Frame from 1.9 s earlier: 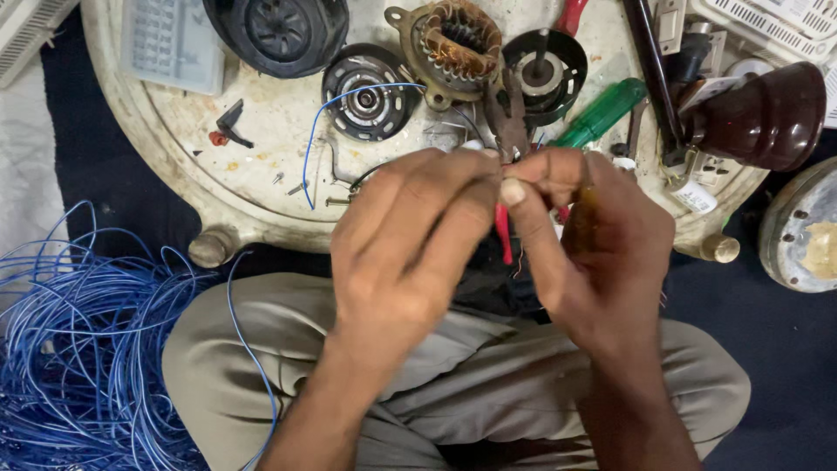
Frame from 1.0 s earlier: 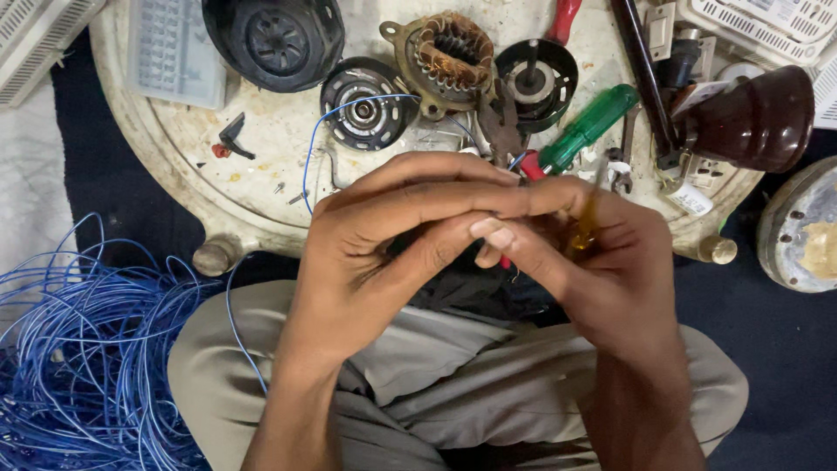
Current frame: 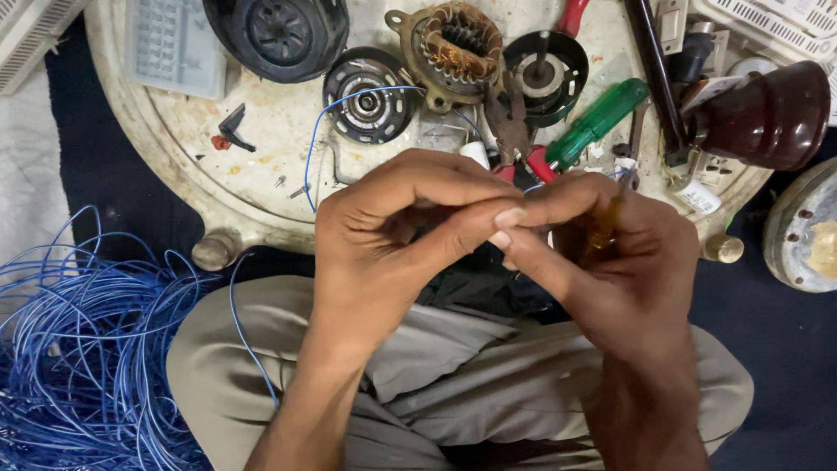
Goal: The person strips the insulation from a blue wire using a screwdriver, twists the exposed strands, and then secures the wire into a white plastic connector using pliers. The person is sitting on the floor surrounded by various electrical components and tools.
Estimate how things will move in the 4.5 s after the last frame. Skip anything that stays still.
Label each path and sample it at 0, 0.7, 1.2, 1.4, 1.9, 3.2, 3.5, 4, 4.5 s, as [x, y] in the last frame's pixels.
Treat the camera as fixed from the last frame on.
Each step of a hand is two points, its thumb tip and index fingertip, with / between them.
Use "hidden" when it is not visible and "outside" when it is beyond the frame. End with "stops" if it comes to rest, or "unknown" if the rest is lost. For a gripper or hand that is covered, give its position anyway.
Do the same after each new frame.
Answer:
short blue wire: [534, 188] [509, 207] [530, 169] [533, 162] [539, 187] [519, 216] [532, 196] [535, 193] [539, 201]
yellow-handled screwdriver: [607, 218] [599, 219] [594, 230] [592, 235] [627, 224] [610, 206] [606, 187] [620, 195] [615, 176]
left hand: [493, 216]/[492, 205] [494, 225]/[515, 199] [491, 224]/[486, 206] [489, 215]/[475, 208] [508, 225]/[514, 155] [503, 225]/[499, 208] [503, 210]/[499, 191] [500, 211]/[492, 178] [517, 224]/[517, 188]
right hand: [509, 235]/[521, 224] [510, 236]/[514, 213] [502, 215]/[525, 204] [502, 204]/[527, 197] [534, 218]/[538, 193] [543, 223]/[574, 208] [571, 190]/[571, 190] [572, 187]/[540, 186] [579, 176]/[552, 191]

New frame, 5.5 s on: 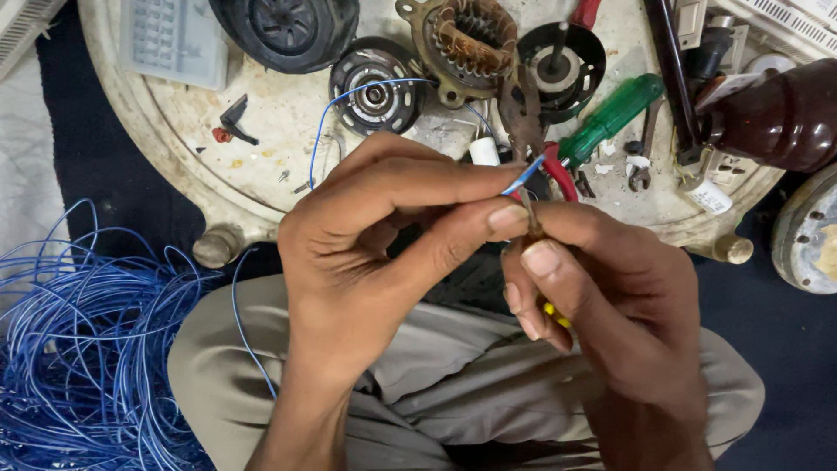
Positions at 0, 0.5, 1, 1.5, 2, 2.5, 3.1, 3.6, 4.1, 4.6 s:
short blue wire: [522, 178] [527, 179] [526, 177] [511, 174] [511, 168] [515, 180] [512, 194] [506, 179] [493, 166] [503, 173]
yellow-handled screwdriver: [538, 235] [540, 233] [540, 225] [597, 271] [535, 222] [544, 228] [546, 234] [533, 218] [531, 221] [536, 230]
left hand: [489, 219]/[487, 170] [495, 214]/[488, 181] [498, 220]/[496, 179] [492, 213]/[483, 179] [479, 205]/[472, 179] [486, 210]/[469, 184] [504, 219]/[483, 188] [507, 215]/[497, 181] [480, 200]/[471, 168] [475, 207]/[469, 171]
right hand: [552, 253]/[521, 211] [546, 262]/[515, 224] [541, 244]/[519, 211] [629, 182]/[583, 168] [544, 247]/[540, 178] [539, 245]/[541, 183] [550, 232]/[557, 190] [546, 232]/[550, 202] [549, 242]/[542, 194] [546, 243]/[536, 185]

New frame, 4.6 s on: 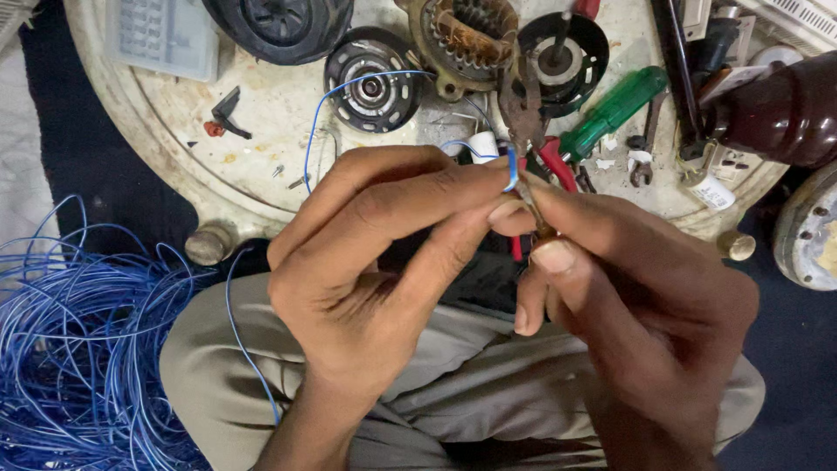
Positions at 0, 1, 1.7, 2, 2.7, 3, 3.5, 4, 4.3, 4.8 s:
short blue wire: [513, 171] [561, 188] [584, 191] [580, 197] [537, 168] [535, 171] [556, 172] [529, 170] [534, 172] [528, 180]
yellow-handled screwdriver: [544, 230] [637, 211] [685, 204] [687, 214] [657, 212] [655, 247] [631, 267] [609, 244] [597, 232] [589, 230]
left hand: [482, 206]/[477, 169] [527, 230]/[517, 193] [544, 226]/[546, 186] [537, 216]/[540, 180] [515, 203]/[508, 174] [516, 202]/[506, 168] [527, 200]/[525, 161] [523, 198]/[504, 159] [513, 194]/[507, 166] [515, 203]/[504, 181]
right hand: [554, 245]/[545, 184] [591, 210]/[595, 174] [587, 200]/[603, 197] [574, 207]/[596, 206] [562, 199]/[563, 169] [544, 192]/[563, 174] [527, 202]/[567, 181] [510, 198]/[542, 173] [531, 197]/[537, 183] [545, 202]/[532, 187]

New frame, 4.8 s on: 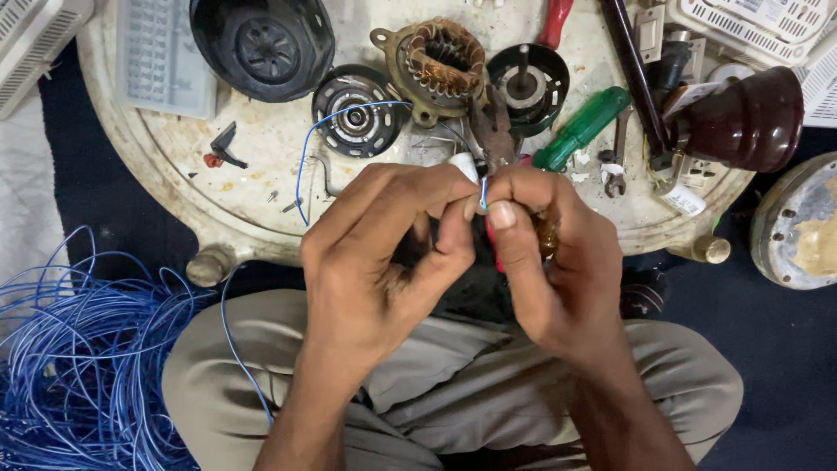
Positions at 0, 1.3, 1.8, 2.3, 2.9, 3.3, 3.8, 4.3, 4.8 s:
short blue wire: [484, 194] [497, 185] [486, 198] [505, 193] [506, 198] [501, 204] stops
yellow-handled screwdriver: [545, 235] [558, 229] [539, 241] [566, 235] [568, 250] [570, 260] [557, 225] [567, 259] [573, 274]
left hand: [471, 213]/[457, 194] [476, 208]/[471, 185] [490, 216]/[463, 187] [477, 219]/[475, 197] [487, 215]/[473, 200] [487, 227]/[467, 200] [491, 242]/[473, 213] [485, 227]/[476, 193] [482, 227]/[479, 213]
right hand: [504, 213]/[493, 201] [516, 205]/[510, 194] [502, 206]/[503, 196] [524, 220]/[518, 200] [524, 216]/[517, 211] [519, 216]/[529, 202] [530, 215]/[500, 219] [517, 217]/[539, 201] [516, 213]/[536, 201]

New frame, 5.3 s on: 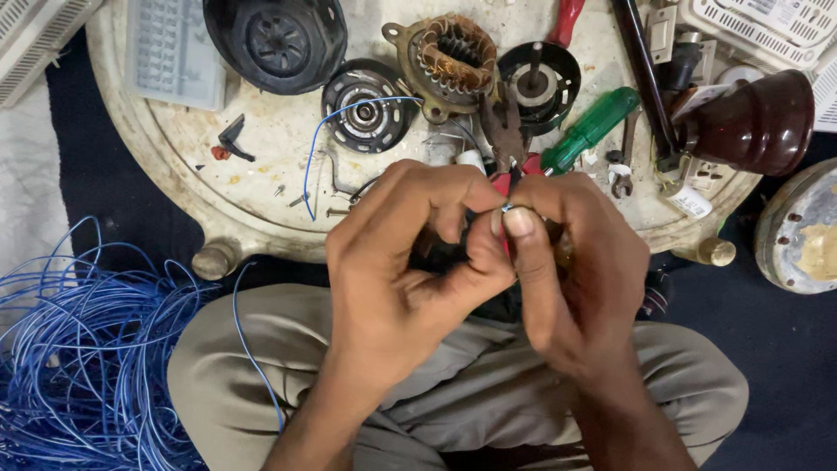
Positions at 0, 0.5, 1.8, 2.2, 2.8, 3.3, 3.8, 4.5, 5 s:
short blue wire: [506, 208] [547, 332] [505, 201] [523, 195] [515, 205] [502, 214] [524, 247] [509, 222] [518, 224]
yellow-handled screwdriver: [564, 249] [552, 213] hidden hidden [591, 288] [580, 299] [627, 289] [597, 277] [614, 234]
left hand: [497, 226]/[478, 194] [523, 263]/[498, 212] [481, 203]/[479, 189] [498, 211]/[493, 181] [494, 206]/[485, 185] [494, 231]/[487, 203] [501, 237]/[516, 222] [502, 224]/[480, 197] [508, 230]/[498, 188]
right hand: [524, 214]/[522, 209] [544, 229]/[516, 246] [529, 205]/[536, 196] [535, 196]/[545, 190] [521, 198]/[542, 194] [517, 203]/[533, 210] [538, 225]/[559, 220] [515, 217]/[537, 207] [533, 228]/[545, 219]

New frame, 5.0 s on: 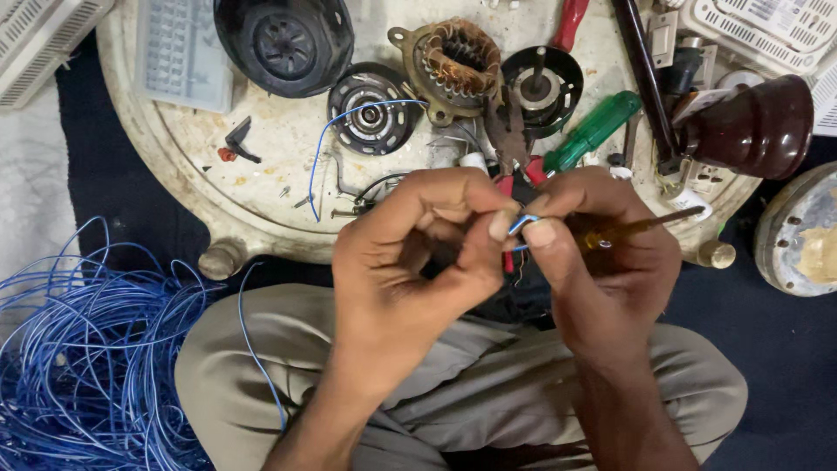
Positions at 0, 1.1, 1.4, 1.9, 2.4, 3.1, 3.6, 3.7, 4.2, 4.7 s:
short blue wire: [522, 224] [524, 226] [520, 227] [536, 220] [526, 224] [511, 259] [527, 257] [536, 253] [512, 259] [539, 246]
yellow-handled screwdriver: [617, 234] [608, 261] [604, 267] [618, 264] [615, 289] [618, 316] [643, 308] [648, 304] [633, 308] [654, 291]
left hand: [513, 229]/[504, 186] [511, 233]/[495, 207] [516, 250]/[488, 210] [509, 235]/[502, 196] [503, 236]/[498, 202] [489, 269]/[493, 239] [507, 265]/[502, 240] [515, 259]/[510, 243] [498, 265]/[493, 246] [502, 254]/[514, 229]
right hand: [536, 228]/[548, 219] [519, 225]/[538, 220] [520, 220]/[541, 212] [549, 218]/[561, 202] [542, 214]/[553, 200] [516, 260]/[535, 245] [548, 255]/[557, 237] [554, 247]/[563, 234] [521, 260]/[535, 237] [546, 242]/[570, 234]

